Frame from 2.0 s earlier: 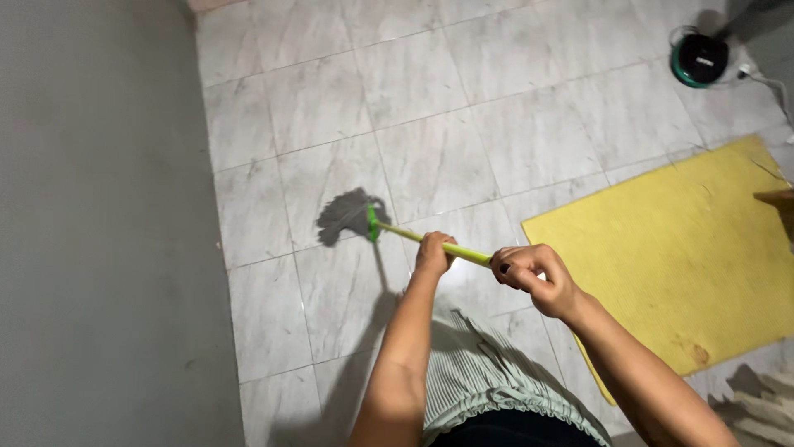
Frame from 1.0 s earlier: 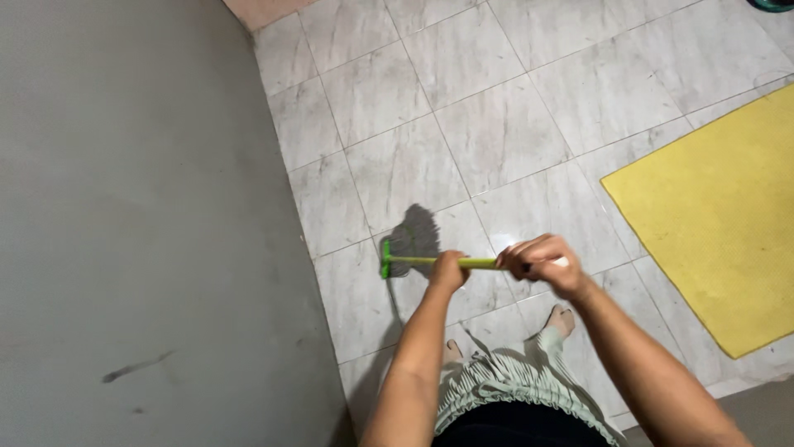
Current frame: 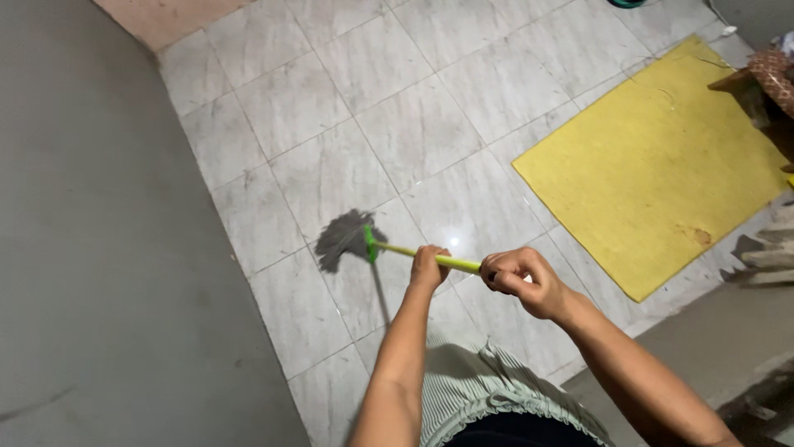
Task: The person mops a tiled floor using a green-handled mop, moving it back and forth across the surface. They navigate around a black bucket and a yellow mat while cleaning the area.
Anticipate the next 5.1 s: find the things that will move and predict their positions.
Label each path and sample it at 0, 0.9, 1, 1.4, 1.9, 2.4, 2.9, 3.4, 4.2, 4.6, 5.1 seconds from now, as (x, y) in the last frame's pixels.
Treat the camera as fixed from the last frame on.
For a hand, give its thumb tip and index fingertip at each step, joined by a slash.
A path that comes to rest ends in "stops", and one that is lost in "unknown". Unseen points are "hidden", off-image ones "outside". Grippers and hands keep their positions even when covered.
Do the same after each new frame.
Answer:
green-handled string mop: (406, 251) (387, 308) (366, 324) (299, 373) (344, 390) (432, 364) (358, 364) (300, 360) (482, 269) (418, 321) (309, 396)
left hand: (448, 254)/(445, 262) (439, 301)/(438, 303) (419, 312)/(419, 314) (356, 357)/(358, 356) (398, 368)/(399, 368) (477, 360)/(473, 365) (417, 346)/(413, 349) (358, 339)/(356, 344) (517, 276)/(512, 275) (463, 306)/(461, 312) (374, 373)/(365, 372)
right hand: (498, 279)/(512, 290) (483, 317)/(498, 332) (457, 334)/(471, 347) (387, 392)/(401, 396) (451, 411)/(470, 424) outside (423, 431)/(446, 428) (395, 354)/(416, 358) (517, 305)/(538, 312) (475, 325)/(497, 340) (397, 388)/(400, 394)

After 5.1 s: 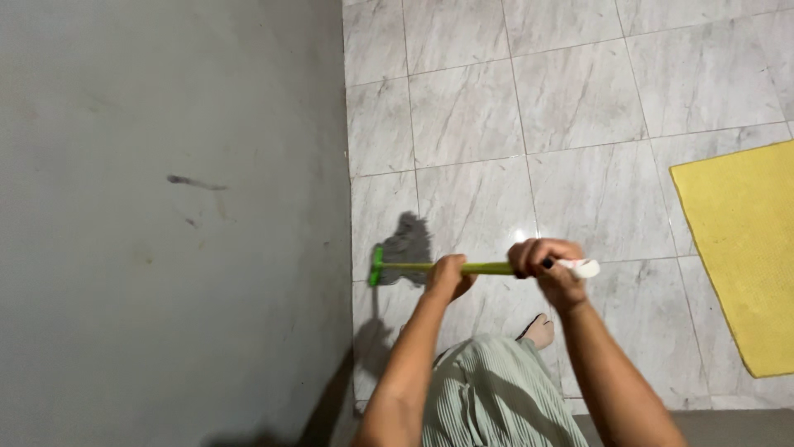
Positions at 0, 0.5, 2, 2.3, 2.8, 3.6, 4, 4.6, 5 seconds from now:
green-handled string mop: (421, 266) (432, 271) (410, 263) (427, 245) (553, 192) (474, 193) (402, 217) (488, 183) (561, 165)
left hand: (474, 273)/(465, 270) (484, 268)/(481, 266) (459, 264)/(455, 269) (471, 248)/(467, 256) (593, 217)/(587, 225) (524, 209)/(522, 214) (447, 233)/(447, 234) (532, 208)/(533, 208) (598, 195)/(589, 202)
right hand: (550, 264)/(540, 277) (568, 266)/(580, 292) (526, 289)/(542, 297) (541, 266)/(559, 280) (644, 239)/(645, 246) (583, 195)/(597, 208) (492, 217)/(510, 224) (584, 172)/(600, 188) (597, 185)/(605, 195)

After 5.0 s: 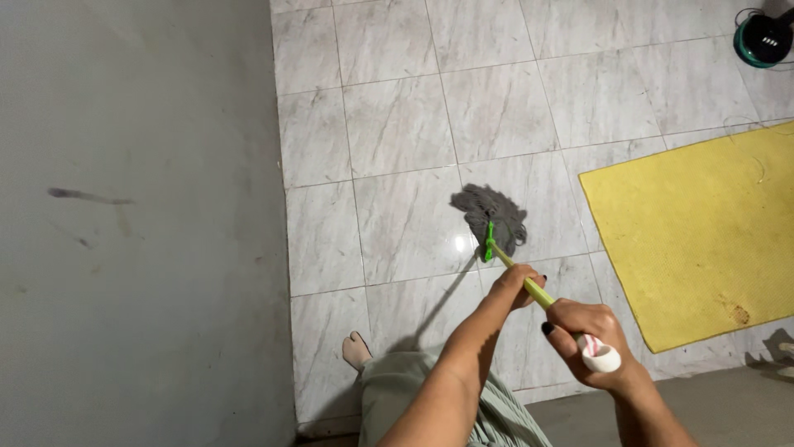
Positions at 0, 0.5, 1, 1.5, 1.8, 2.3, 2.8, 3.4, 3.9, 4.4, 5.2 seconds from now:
green-handled string mop: (507, 262) (427, 260) (309, 294) (427, 261) (502, 252) (451, 248) (315, 267) (378, 244) (498, 228) (447, 240) (334, 249)
left hand: (541, 281)/(532, 288) (483, 274)/(485, 276) (366, 292)/(366, 297) (474, 276)/(475, 278) (535, 274)/(531, 278) (505, 265)/(504, 270) (371, 272)/(368, 275) (429, 261)/(430, 263) (533, 257)/(530, 259) (497, 257)/(494, 260) (382, 260)/(384, 261)
right hand: (550, 326)/(558, 336) (542, 290)/(561, 304) (396, 310)/(416, 321) (532, 300)/(546, 317) (566, 314)/(564, 320) (559, 286)/(580, 297) (395, 287)/(412, 297) (472, 269)/(485, 284) (554, 275)/(556, 281) (561, 261)/(577, 272) (422, 257)/(437, 269)

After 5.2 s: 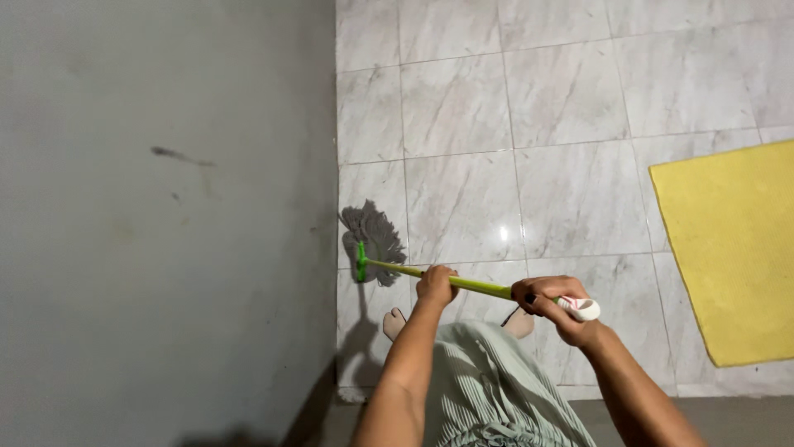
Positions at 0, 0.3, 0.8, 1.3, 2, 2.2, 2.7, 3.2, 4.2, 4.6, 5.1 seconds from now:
green-handled string mop: (412, 272) (482, 257) (575, 246) (462, 239) (397, 247) (437, 233) (547, 204) (486, 207) (366, 222) (460, 144) (466, 109)
left hand: (455, 279)/(456, 279) (521, 274)/(523, 277) (606, 273)/(601, 277) (508, 256)/(508, 259) (447, 254)/(444, 255) (482, 250)/(484, 253) (582, 236)/(581, 237) (533, 231)/(533, 233) (416, 230)/(413, 237) (501, 165)/(496, 170) (509, 131)/(503, 131)
right hand: (533, 298)/(551, 311) (610, 302)/(633, 319) (662, 313)/(674, 325) (576, 274)/(592, 285) (506, 252)/(526, 263) (549, 250)/(572, 263) (635, 253)/(640, 262) (588, 221)/(611, 234) (473, 179)/(485, 199) (567, 137)/(584, 149) (566, 90)/(580, 100)

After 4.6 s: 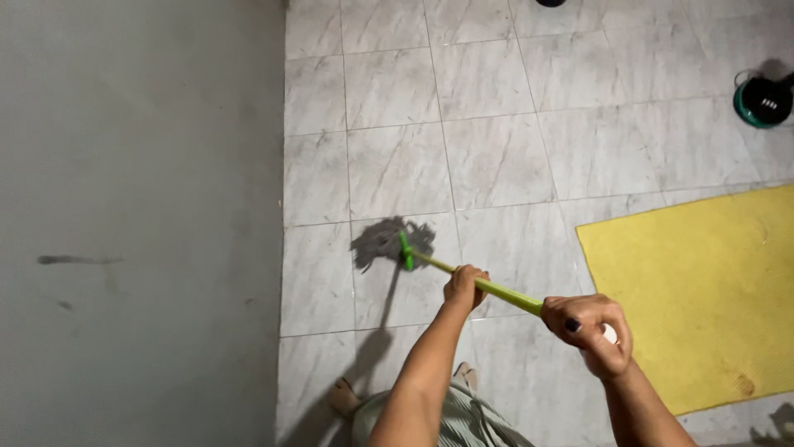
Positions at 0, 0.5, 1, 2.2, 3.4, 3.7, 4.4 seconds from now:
green-handled string mop: (443, 267) (453, 230) (339, 259) (352, 136) (308, 155) (312, 140) (308, 192)
left hand: (486, 276)/(481, 280) (497, 246)/(491, 244) (398, 247)/(390, 252) (401, 135)/(398, 146) (349, 150)/(348, 163) (358, 144)/(351, 156) (341, 176)/(343, 185)
right hand: (575, 329)/(593, 341) (574, 266)/(588, 272) (444, 201)/(456, 210) (409, 72)/(418, 72) (345, 99)/(357, 98) (344, 105)/(357, 105) (335, 85)/(347, 87)

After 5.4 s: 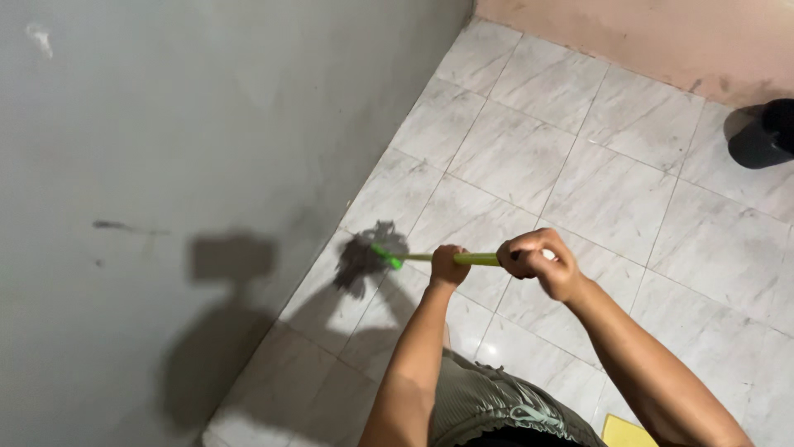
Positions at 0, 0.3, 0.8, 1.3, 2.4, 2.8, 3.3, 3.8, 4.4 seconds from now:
green-handled string mop: (424, 257) (446, 212) (419, 240) (409, 239) (413, 183) (375, 252) (409, 217) (479, 120) (459, 143)
left hand: (467, 251)/(463, 259) (485, 221)/(474, 230) (460, 218)/(458, 225) (440, 224)/(442, 231) (458, 170)/(455, 178) (418, 235)/(414, 243) (450, 211)/(449, 219) (510, 138)/(502, 147) (488, 143)/(482, 151)
right hand: (527, 261)/(536, 272) (513, 231)/(519, 241) (500, 130)/(507, 142) (487, 132)/(506, 153) (481, 72)/(499, 91) (435, 156)/(449, 170) (485, 132)/(500, 150) (540, 88)/(556, 102) (533, 39)/(549, 54)

